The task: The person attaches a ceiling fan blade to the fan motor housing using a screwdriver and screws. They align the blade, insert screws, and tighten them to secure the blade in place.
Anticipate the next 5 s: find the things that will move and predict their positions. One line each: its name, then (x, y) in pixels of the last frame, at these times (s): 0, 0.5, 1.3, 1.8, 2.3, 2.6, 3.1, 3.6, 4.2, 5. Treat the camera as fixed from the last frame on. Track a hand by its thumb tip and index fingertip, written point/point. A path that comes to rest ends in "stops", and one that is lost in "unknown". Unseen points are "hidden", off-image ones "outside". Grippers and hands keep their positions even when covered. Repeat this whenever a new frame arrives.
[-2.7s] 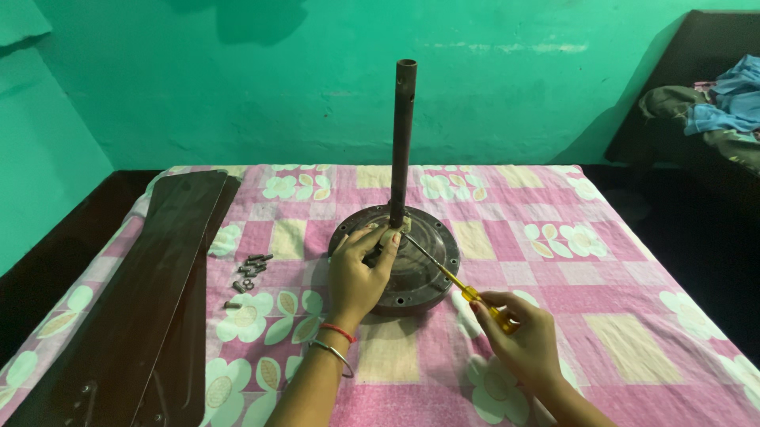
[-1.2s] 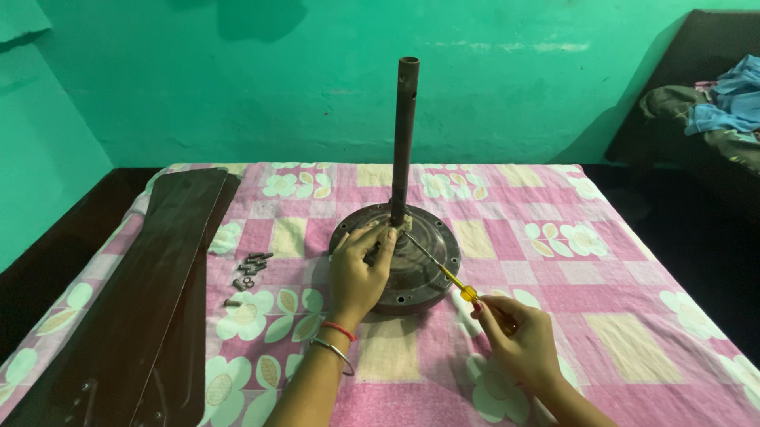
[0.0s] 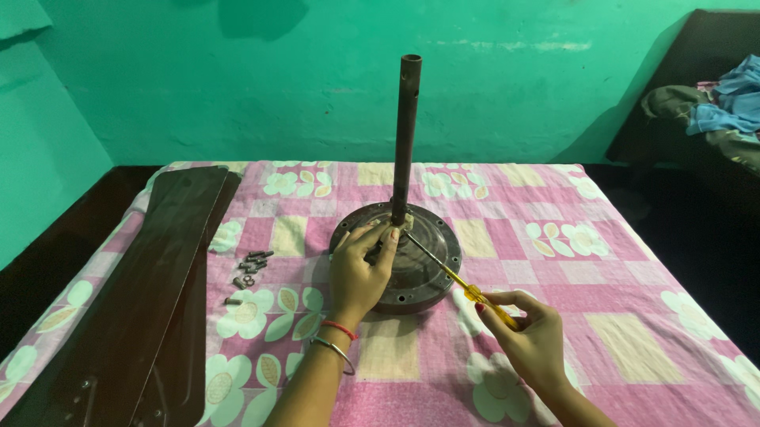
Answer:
yellow-handled screwdriver: (465, 286) (463, 287) (464, 289) (464, 288) (466, 288) (466, 287) (461, 291) (482, 274) (487, 310) (494, 307)
right hand: (482, 308)/(483, 298) (483, 307)/(478, 307) (484, 309)/(478, 310) (487, 307)/(481, 311) (482, 308)/(477, 305) (482, 319)/(483, 306) (473, 318)/(473, 304) (491, 307)/(489, 293) (508, 317)/(490, 297) (397, 242)/(408, 234)

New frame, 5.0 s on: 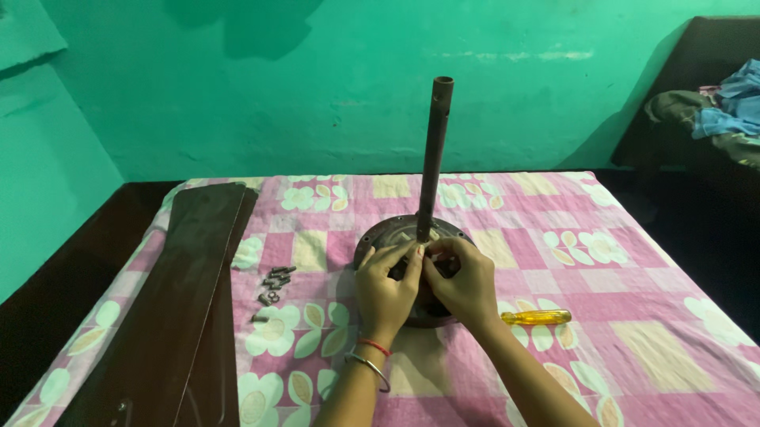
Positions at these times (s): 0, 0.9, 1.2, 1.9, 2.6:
small dusty metal bracket: (418, 241) (395, 237) (314, 255) (298, 315) (298, 315)
small metal screw: (425, 253) (427, 270) (381, 279) (306, 281) hidden
left hand: (419, 248)/(417, 240) (375, 237)/(376, 232) (303, 253)/(306, 255) (271, 283)/(268, 284) (289, 246)/(292, 240)
right hand: (424, 255)/(434, 246) (431, 274)/(436, 265) (388, 286)/(381, 271) (315, 279)/(307, 278) (363, 270)/(358, 258)

